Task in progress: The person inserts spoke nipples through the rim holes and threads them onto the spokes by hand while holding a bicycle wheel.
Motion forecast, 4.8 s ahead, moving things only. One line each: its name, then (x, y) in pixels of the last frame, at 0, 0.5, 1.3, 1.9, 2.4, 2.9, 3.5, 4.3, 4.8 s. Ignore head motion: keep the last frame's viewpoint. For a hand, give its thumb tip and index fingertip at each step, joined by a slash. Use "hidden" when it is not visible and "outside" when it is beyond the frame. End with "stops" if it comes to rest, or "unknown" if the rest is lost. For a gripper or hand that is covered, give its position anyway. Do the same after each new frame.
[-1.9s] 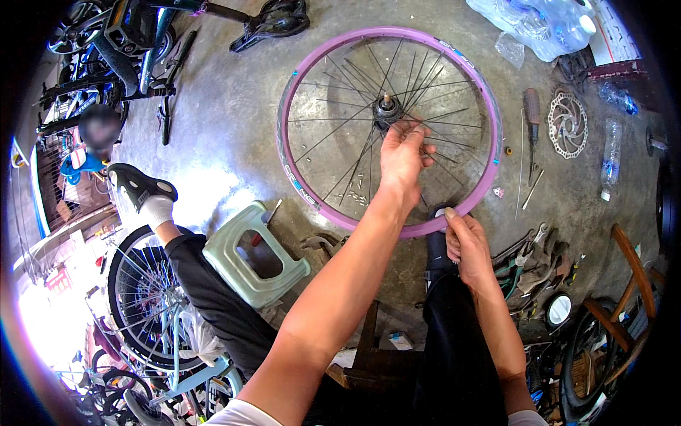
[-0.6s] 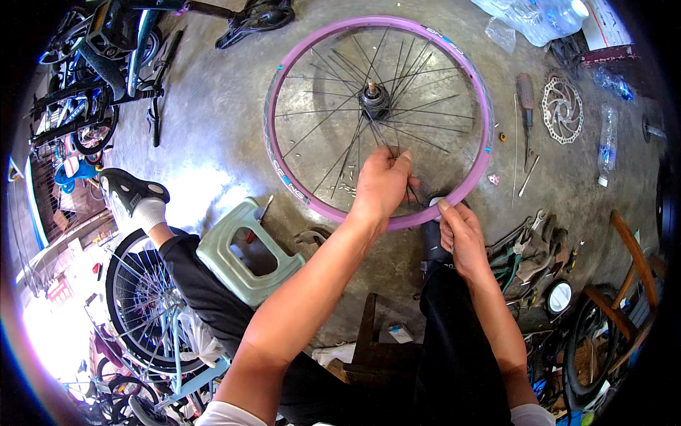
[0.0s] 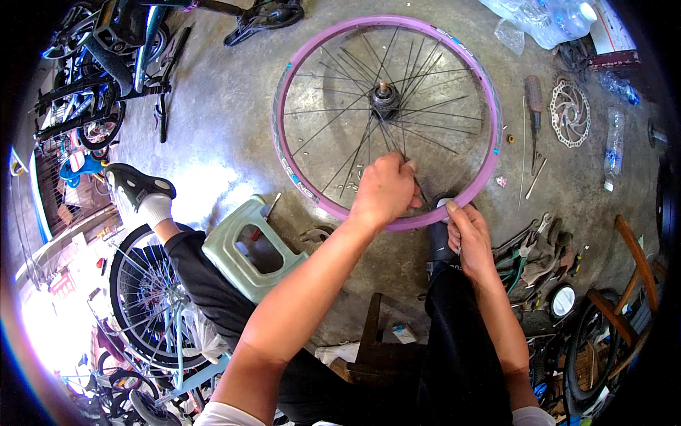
purple-rimmed bicycle wheel: (386, 115) (387, 114) (388, 116) (386, 117) (389, 117) (389, 116) (390, 125) (409, 125) (410, 125)
left hand: (414, 165)/(412, 177) (424, 158)/(431, 160) (434, 167)/(444, 148) (444, 160)/(449, 137) (450, 159)/(455, 174) (453, 140)/(467, 156) (457, 121)/(480, 129) (468, 136)/(492, 149) (472, 136)/(493, 148)
right hand: (452, 203)/(452, 218) (455, 201)/(454, 215) (469, 198)/(467, 212) (486, 188)/(471, 198) (490, 187)/(479, 202) (497, 203)/(493, 193) (520, 176)/(521, 172) (521, 161)/(518, 153) (521, 158)/(518, 151)

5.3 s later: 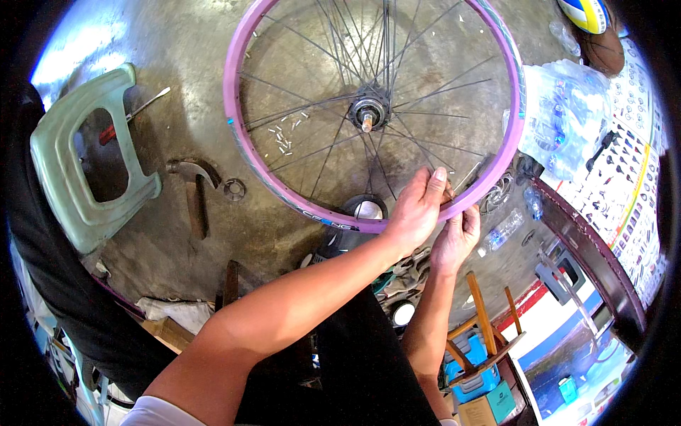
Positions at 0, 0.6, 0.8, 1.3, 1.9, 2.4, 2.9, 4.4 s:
purple-rimmed bicycle wheel: (373, 104) (372, 104) (373, 102) (372, 102) (371, 101) (382, 95) stops
left hand: (441, 171)/(444, 187) (438, 170)/(442, 188) (439, 170)/(442, 186) (439, 169)/(443, 186) (438, 168)/(443, 185) (438, 157)/(442, 165) (452, 171)/(462, 169) (451, 182)/(458, 178)
right hand: (452, 205)/(455, 204) (451, 208)/(455, 204) (451, 207)/(454, 204) (453, 205)/(454, 203) (449, 208)/(451, 201) (435, 200)/(451, 187) (442, 196)/(458, 181) (436, 201)/(459, 189)

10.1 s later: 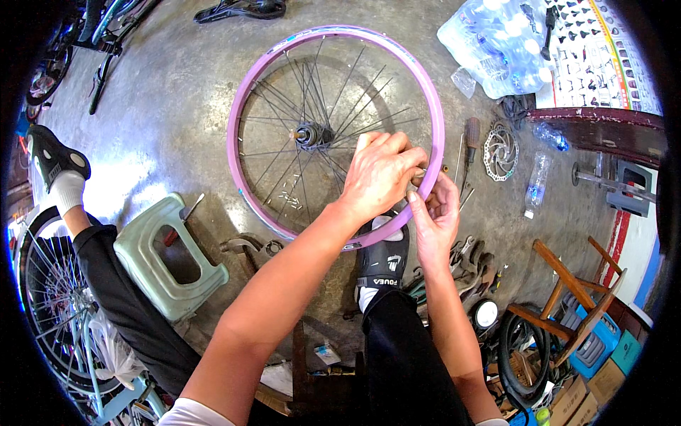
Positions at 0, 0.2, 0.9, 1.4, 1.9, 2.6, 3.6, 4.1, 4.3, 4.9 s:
small silver spoke nipple: hidden hidden hidden hidden hidden (303, 264) hidden hidden hidden (438, 195)
left hand: (417, 171)/(419, 165) (416, 172)/(419, 164) (417, 177)/(420, 162) (272, 237)/(262, 226) (301, 218)/(296, 208) (300, 263)/(297, 258) (395, 234)/(392, 203) (335, 245)/(353, 227) (312, 240)/(326, 221) (415, 169)/(401, 171)
right hand: (410, 194)/(432, 171) (409, 194)/(432, 170) (410, 195)/(435, 170) (447, 197)/(434, 184) (433, 190)/(426, 182) (417, 205)/(429, 186) (444, 208)/(441, 205) (450, 146)/(447, 145) (446, 165)/(442, 166) (447, 189)/(443, 189)

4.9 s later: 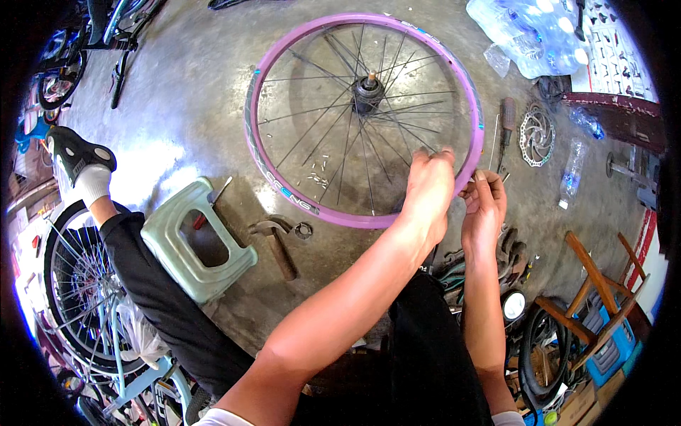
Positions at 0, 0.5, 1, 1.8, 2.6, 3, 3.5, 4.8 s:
small silver spoke nipple: (472, 179) (474, 189) (473, 192) hidden hidden hidden (455, 172) hidden
left hand: (449, 151)/(434, 152) (447, 157)/(445, 155) (452, 154)/(444, 154) (451, 152)/(437, 151) (452, 154)/(437, 153) (452, 156)/(449, 157) (448, 156)/(446, 154) (439, 169)/(430, 153)
right hand: (482, 173)/(478, 172) (480, 183)/(479, 180) (482, 190)/(481, 183) (464, 185)/(465, 177) (463, 185)/(464, 181) (467, 192)/(462, 185) (459, 183)/(459, 181) (456, 185)/(458, 183)

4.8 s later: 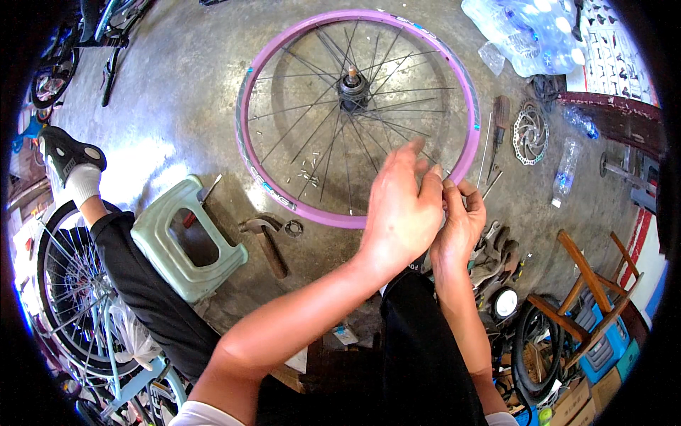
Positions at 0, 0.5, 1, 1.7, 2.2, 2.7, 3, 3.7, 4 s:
left hand: (432, 167)/(422, 150) (434, 164)/(435, 160) (435, 166)/(441, 162) (434, 166)/(441, 164) (436, 164)/(443, 161) (441, 164)/(452, 158) (442, 167)/(452, 162) (445, 169)/(450, 165) (444, 167)/(445, 164)

